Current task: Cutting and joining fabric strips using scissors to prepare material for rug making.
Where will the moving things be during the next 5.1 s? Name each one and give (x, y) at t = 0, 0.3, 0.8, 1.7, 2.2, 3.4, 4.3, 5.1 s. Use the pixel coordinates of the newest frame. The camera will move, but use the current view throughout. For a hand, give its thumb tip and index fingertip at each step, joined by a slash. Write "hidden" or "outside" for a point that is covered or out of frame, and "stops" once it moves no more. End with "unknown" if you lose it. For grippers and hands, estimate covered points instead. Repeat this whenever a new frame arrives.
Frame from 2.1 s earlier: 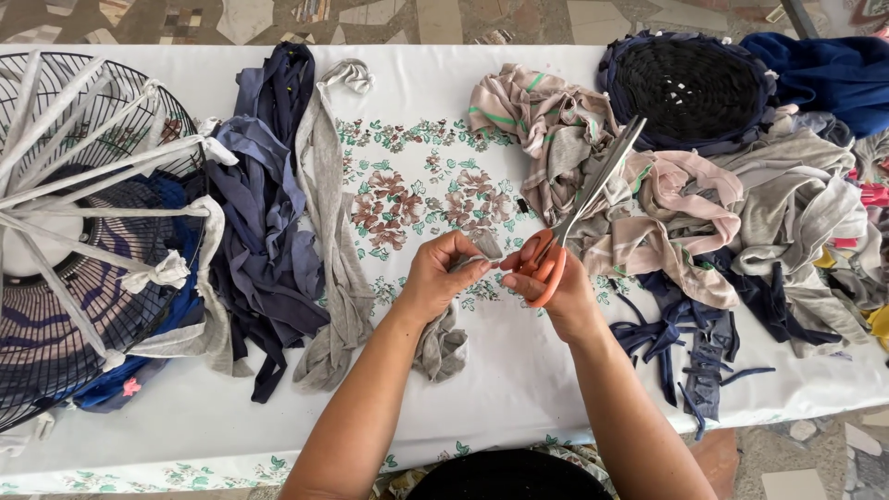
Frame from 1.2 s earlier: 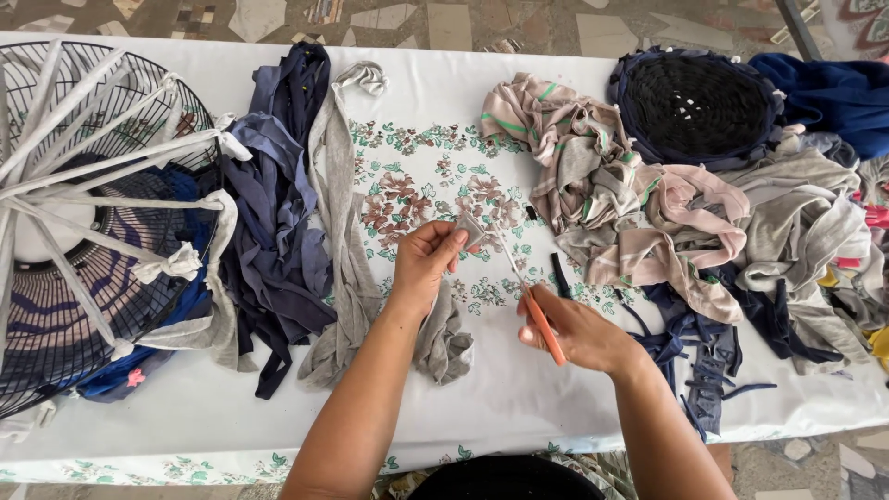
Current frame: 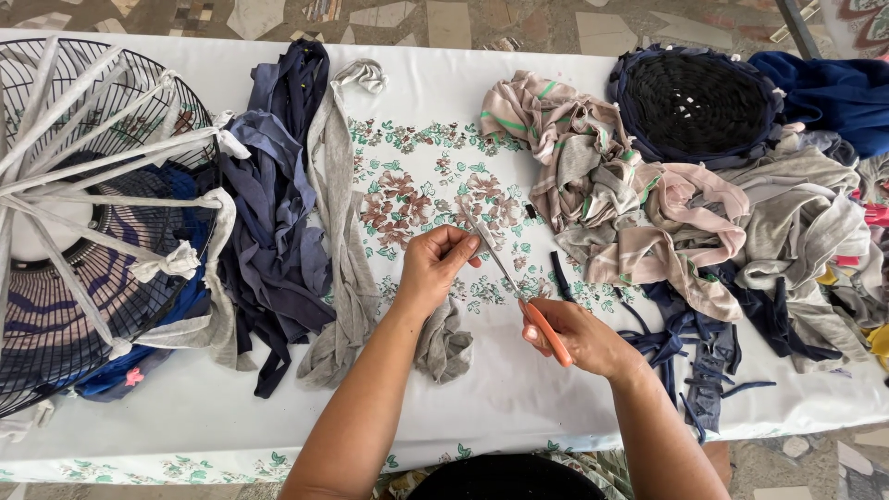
orange-handled scissors: (522, 299) (524, 299) (540, 307) (534, 289) (534, 289) (534, 289) (571, 305) (549, 329)
short gray fabric strip: (579, 162) (579, 162) (579, 162) (578, 152) (507, 264) (474, 361) (471, 349) (472, 348)
left hand: (475, 241)/(475, 248) (476, 241)/(475, 248) (467, 234)/(469, 237) (431, 225)/(427, 215) (459, 243)/(516, 251) (466, 249)/(460, 238) (441, 220)/(443, 218) (434, 217)/(436, 216)
right hand: (519, 332)/(538, 339) (524, 331)/(542, 340) (522, 325)/(539, 324) (570, 172)/(566, 161) (430, 380)/(423, 369) (630, 283)/(642, 271) (577, 345)/(560, 315) (593, 337)/(565, 373)

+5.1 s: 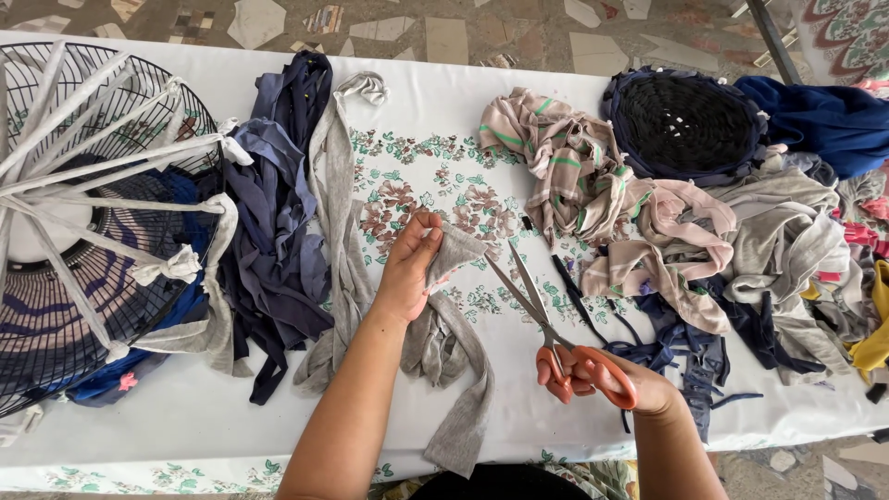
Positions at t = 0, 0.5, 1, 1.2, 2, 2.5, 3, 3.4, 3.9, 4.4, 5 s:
orange-handled scissors: (550, 333) (548, 331) (554, 338) (556, 339) (557, 342) (556, 341) (553, 340) (542, 343) (548, 333) (534, 327) (532, 325)
left hand: (438, 229)/(440, 227) (465, 247)/(468, 222) (466, 257)/(467, 242) (466, 259)/(467, 249) (467, 258)/(471, 256) (468, 258)/(471, 255) (473, 261)/(475, 256) (493, 298)/(493, 289) (481, 263)/(488, 263) (496, 277)/(498, 274) (499, 277)/(501, 273)
right hand: (589, 344)/(563, 379) (555, 356)/(570, 351) (605, 377)/(561, 392) (613, 378)/(574, 397) (609, 381)/(558, 394) (605, 376)/(556, 390) (608, 374)/(558, 393) (591, 372)/(543, 390) (587, 346)/(567, 374) (580, 374)/(524, 371) (568, 356)/(535, 372)

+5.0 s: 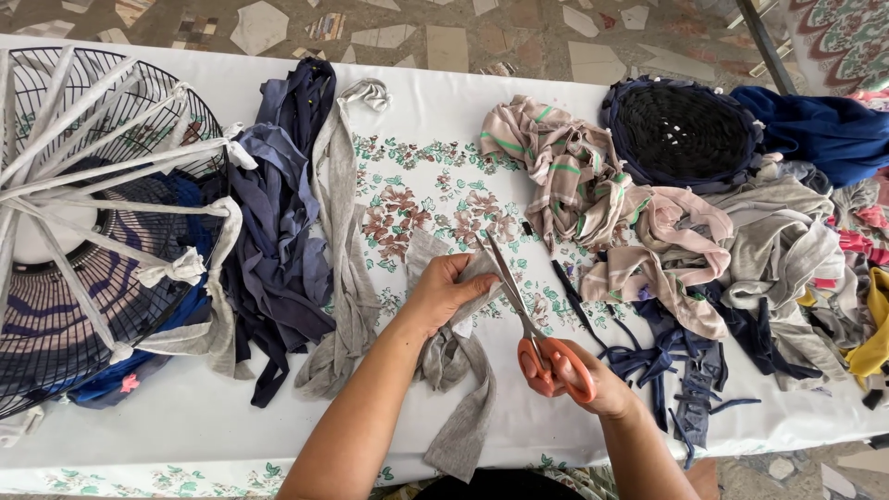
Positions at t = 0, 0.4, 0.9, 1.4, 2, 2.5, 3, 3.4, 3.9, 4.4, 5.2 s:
orange-handled scissors: (529, 328) (559, 299) (594, 257) (584, 256) (564, 255) (543, 256) (541, 257) (551, 257) (562, 257) (569, 259) (528, 336)
left hand: (497, 282)/(498, 278) (502, 294)/(502, 291) (508, 310)/(518, 305) (516, 319)/(524, 267) (484, 268)/(488, 266) (503, 281)/(498, 275) (512, 299)/(511, 280) (507, 292)/(511, 281) (511, 299)/(506, 300) (507, 303)/(517, 297) (461, 246)/(464, 250)
right hand: (564, 359)/(532, 376) (554, 342)/(541, 349) (553, 302)/(558, 285) (553, 303)/(556, 287) (527, 298)/(530, 283) (508, 301)/(515, 281) (511, 298)/(518, 283) (517, 300)/(524, 280) (524, 301)/(533, 280) (528, 303)/(540, 286) (518, 371)/(525, 351)

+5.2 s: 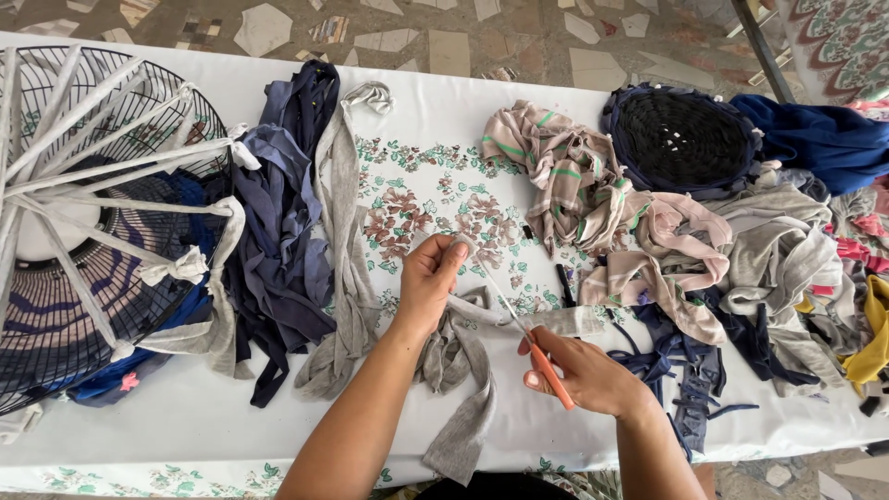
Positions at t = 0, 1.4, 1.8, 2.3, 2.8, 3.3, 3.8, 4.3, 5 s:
orange-handled scissors: (529, 337) (528, 328) (528, 327) (531, 244) stops
long bunched gray fabric strip: (440, 358) (440, 358) (440, 358) (440, 358) (440, 358) (437, 349) (446, 345) (450, 348) (455, 346)
left hand: (463, 247)/(466, 251) (486, 268)/(486, 276) (484, 266)/(486, 276) (487, 269)/(488, 279) (488, 272)/(489, 279) (426, 253)/(422, 247) (460, 265)/(466, 250) (470, 256)/(472, 255) (476, 258)/(478, 259)
right hand: (518, 372)/(526, 352) (528, 360)/(544, 367) (523, 356)/(544, 367) (548, 270)/(563, 249) (522, 266)/(521, 261) (579, 231)/(575, 236) (491, 265)/(489, 264) (480, 273)/(476, 268) (487, 264)/(491, 263)

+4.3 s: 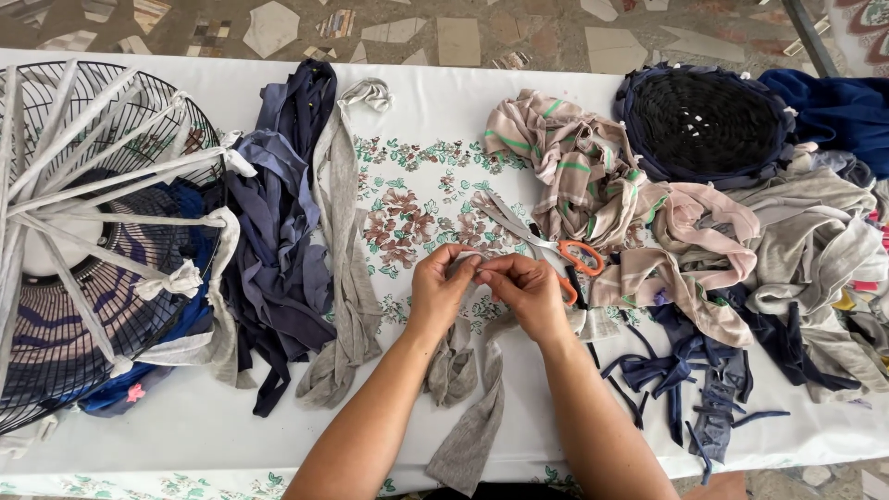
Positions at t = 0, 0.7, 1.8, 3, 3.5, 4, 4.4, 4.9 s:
left hand: (476, 257)/(479, 255) (482, 260)/(485, 260) (488, 275)/(490, 268) (486, 280)/(484, 265) (480, 270)/(478, 265) (475, 265)/(472, 263) (465, 259)/(462, 257) (465, 257)/(471, 253)
right hand: (486, 275)/(483, 270) (495, 264)/(500, 263) (502, 273)/(503, 268) (498, 282)/(499, 272) (482, 289)/(494, 281) (512, 272)/(519, 275) (496, 271)/(501, 264) (497, 271)/(498, 265)

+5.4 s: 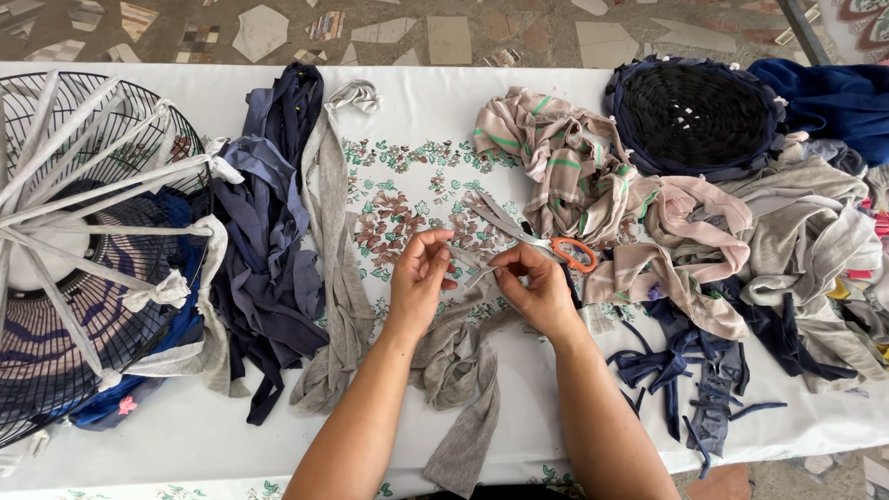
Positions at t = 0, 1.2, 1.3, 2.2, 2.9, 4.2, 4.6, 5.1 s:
long bunched gray fabric strip: (446, 356) (448, 363) (449, 363) (443, 358) (445, 362) (411, 331) (422, 342) (445, 351)
short gray fabric strip: (486, 358) (486, 360) (487, 361) (485, 361) (484, 357) (559, 253) (528, 247) (573, 252)
left hand: (448, 251)/(452, 238) (472, 265)/(457, 281) (480, 265)/(461, 284) (455, 256)/(449, 264) (480, 283)/(476, 283) (280, 235)/(286, 240) (385, 230)/(375, 230) (478, 279)/(471, 271)
right hand: (498, 274)/(496, 268) (495, 277)/(500, 269) (491, 279)/(496, 272) (487, 290)/(485, 282) (494, 272)/(496, 264) (642, 224)/(637, 225) (582, 225)/(590, 217) (495, 267)/(500, 257)

